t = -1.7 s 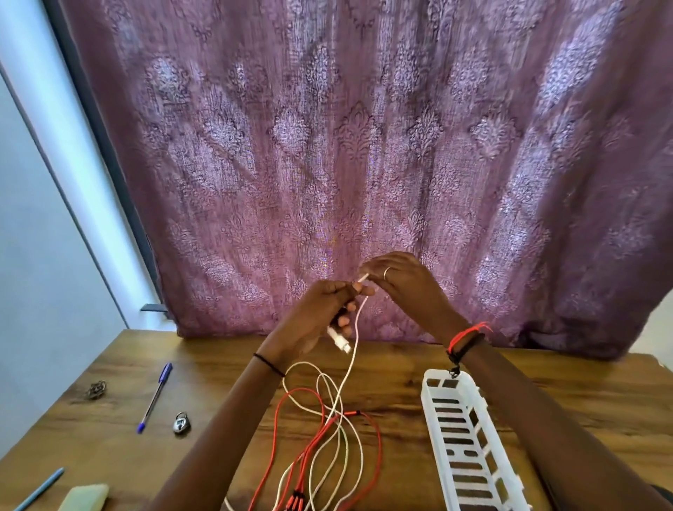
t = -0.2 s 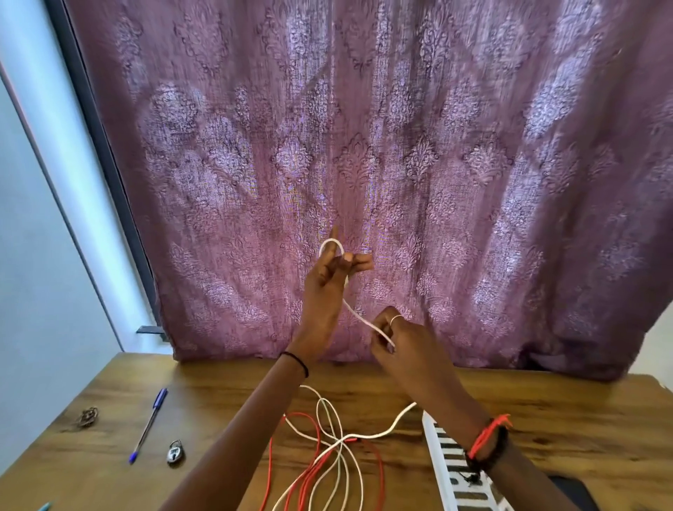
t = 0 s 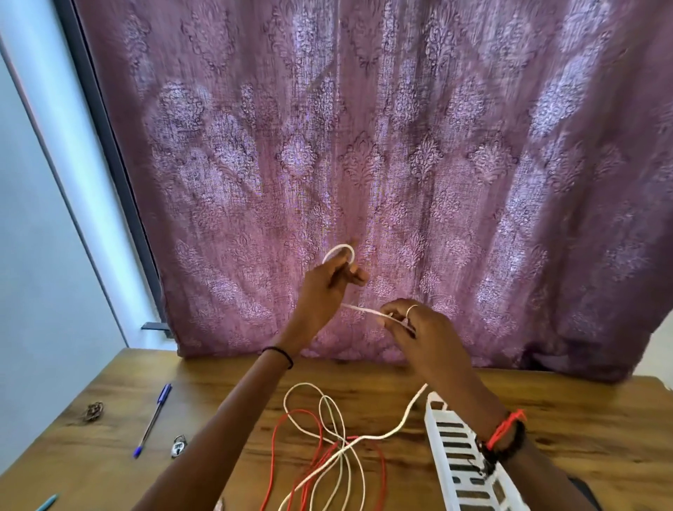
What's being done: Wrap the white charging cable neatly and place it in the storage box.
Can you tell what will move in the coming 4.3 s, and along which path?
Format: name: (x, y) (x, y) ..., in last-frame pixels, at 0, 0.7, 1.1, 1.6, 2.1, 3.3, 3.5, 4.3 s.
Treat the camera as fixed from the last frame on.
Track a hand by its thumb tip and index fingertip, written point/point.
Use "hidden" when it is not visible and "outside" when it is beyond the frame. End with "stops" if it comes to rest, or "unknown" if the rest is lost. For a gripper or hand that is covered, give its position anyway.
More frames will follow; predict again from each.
thick white charging cable: (368, 311) (408, 360) (406, 347) (360, 285) (338, 293) (368, 277) (362, 283) (347, 306)
left hand: (346, 267)/(352, 253) (359, 298)/(379, 305) (355, 297)/(370, 303) (344, 290)/(357, 269) (327, 257)/(335, 240) (357, 283)/(379, 290) (356, 276)/(364, 287) (337, 287)/(363, 276)
right hand: (381, 320)/(378, 316) (378, 285)/(372, 278) (378, 279)/(372, 272) (374, 289)/(369, 267) (349, 339)/(352, 340) (379, 272)/(370, 270) (377, 268)/(365, 262) (357, 307)/(348, 296)

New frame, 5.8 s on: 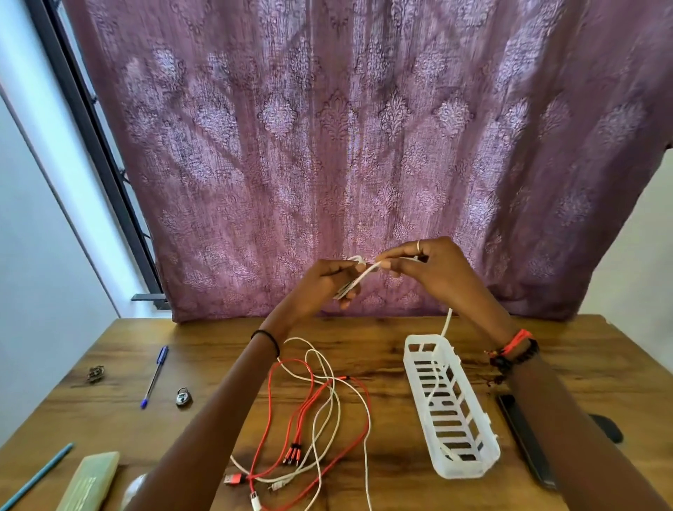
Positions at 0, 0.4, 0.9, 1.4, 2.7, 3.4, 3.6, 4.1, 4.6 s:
thick white charging cable: (361, 274) (365, 253) (365, 245) (361, 238) (422, 262) (416, 251) (415, 253) (414, 268) (410, 267)
left hand: (359, 266)/(372, 269) (358, 241)/(387, 246) (360, 227)/(381, 220) (360, 223)/(373, 220) (421, 260)/(438, 269) (416, 246)/(433, 251) (418, 245)/(433, 249) (415, 250)/(436, 257) (410, 246)/(422, 255)
right hand: (381, 263)/(375, 255) (388, 235)/(381, 227) (385, 246)/(378, 235) (365, 287)/(358, 291) (436, 250)/(428, 243) (422, 261)/(426, 225) (422, 259)/(423, 226) (417, 256)/(409, 243) (415, 263)/(421, 236)

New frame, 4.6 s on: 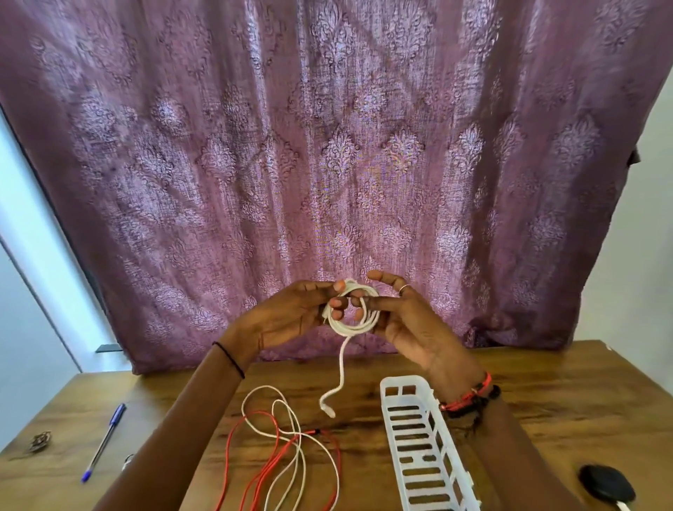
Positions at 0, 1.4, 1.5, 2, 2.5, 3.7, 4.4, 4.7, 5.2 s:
thick white charging cable: (352, 310) (346, 311) (344, 311) (344, 304) (353, 305) (337, 320) (335, 302) (335, 313) (326, 307)
left hand: (347, 287)/(362, 297) (338, 290)/(350, 277) (337, 293)/(348, 280) (330, 290)/(343, 281) (340, 296)/(351, 283) (324, 316)/(338, 315) (323, 301)/(333, 294) (319, 308)/(329, 306) (311, 305)/(322, 305)
right hand: (359, 305)/(365, 275) (369, 300)/(351, 293) (366, 306)/(353, 296) (371, 296)/(371, 290) (364, 293)/(369, 300) (339, 312)/(351, 292) (336, 310)/(341, 311) (347, 310)/(344, 315) (356, 304)/(347, 314)

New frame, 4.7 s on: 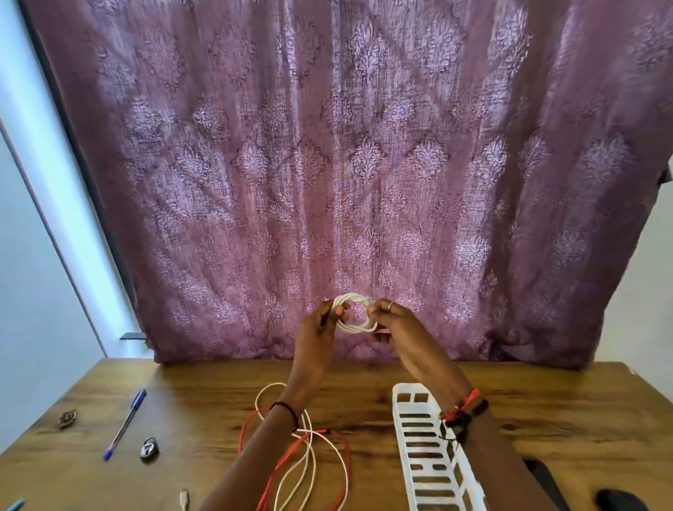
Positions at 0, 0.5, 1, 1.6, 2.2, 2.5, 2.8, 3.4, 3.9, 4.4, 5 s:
thick white charging cable: (354, 313) (346, 307) (360, 300) (365, 303) (370, 316) (369, 311) (361, 315) (360, 316) (365, 328) (370, 350) (370, 347)
left hand: (339, 308)/(348, 306) (331, 305)/(342, 304) (348, 302)/(360, 302) (353, 310)/(365, 310) (361, 312)/(361, 318) (354, 316)/(358, 313) (347, 324)/(350, 325) (335, 329)/(337, 318) (354, 341)/(353, 335) (373, 343)/(380, 341) (362, 341)/(369, 338)
right hand: (366, 311)/(364, 315) (376, 306)/(366, 315) (389, 304)/(388, 298) (379, 302)/(377, 295) (372, 322)/(371, 301) (370, 317)/(385, 285) (375, 321)/(378, 313) (383, 321)/(377, 308) (392, 323)/(378, 316) (378, 333)/(368, 327) (390, 326)/(386, 321)

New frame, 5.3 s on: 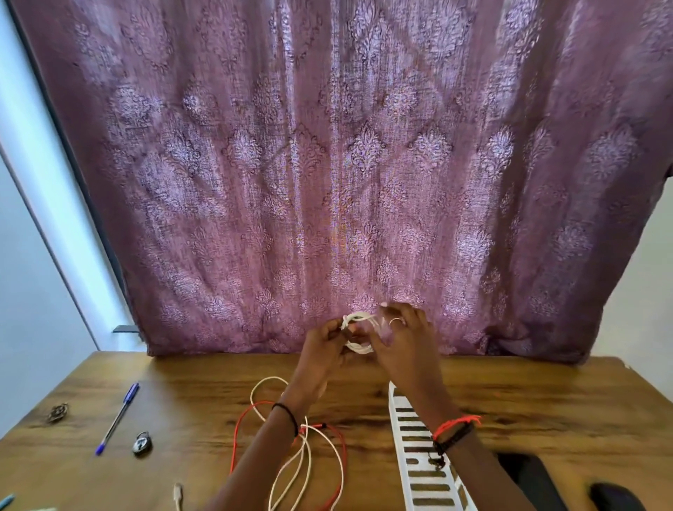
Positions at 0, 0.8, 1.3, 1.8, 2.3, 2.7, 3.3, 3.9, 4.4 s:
thick white charging cable: (360, 332) (365, 334) (364, 341) (364, 341) (360, 330) (361, 330) (367, 335) (368, 342) (397, 377)
left hand: (355, 331)/(362, 327) (356, 337)/(365, 323) (356, 344)/(366, 332) (352, 341)/(363, 334) (348, 329)/(359, 331) (352, 324)/(360, 332) (355, 335)/(362, 331) (363, 347)/(371, 346) (382, 378)/(387, 375)
right hand: (369, 326)/(380, 320) (379, 330)/(383, 333) (373, 327)/(380, 319) (376, 337)/(367, 307) (369, 328)/(380, 325) (365, 325)/(380, 330) (379, 334)/(384, 329) (379, 344)/(382, 332) (402, 370)/(403, 355)

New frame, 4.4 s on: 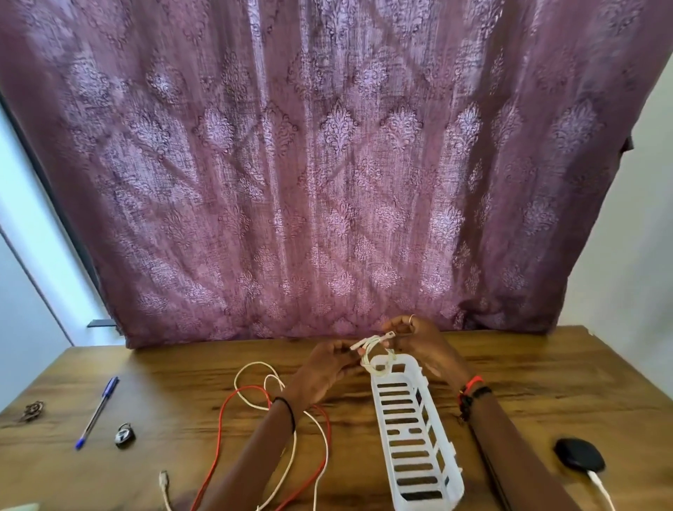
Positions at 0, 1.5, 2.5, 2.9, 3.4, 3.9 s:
thick white charging cable: (376, 353) (396, 394) (396, 396) (396, 396) (396, 396) hidden
thin white charging cable: (267, 394) (267, 394) (267, 394) (267, 394) (265, 401) (267, 338)
left hand: (362, 355)/(367, 352) (389, 407)/(382, 392) (326, 387)/(331, 381) (281, 426)/(265, 424) (263, 411)/(264, 423) (245, 333)/(258, 348)
right hand: (381, 346)/(382, 332) (391, 373)/(391, 383) (389, 348)/(380, 349) (318, 399)/(307, 402) (273, 417)/(271, 411) (290, 322)/(287, 332)

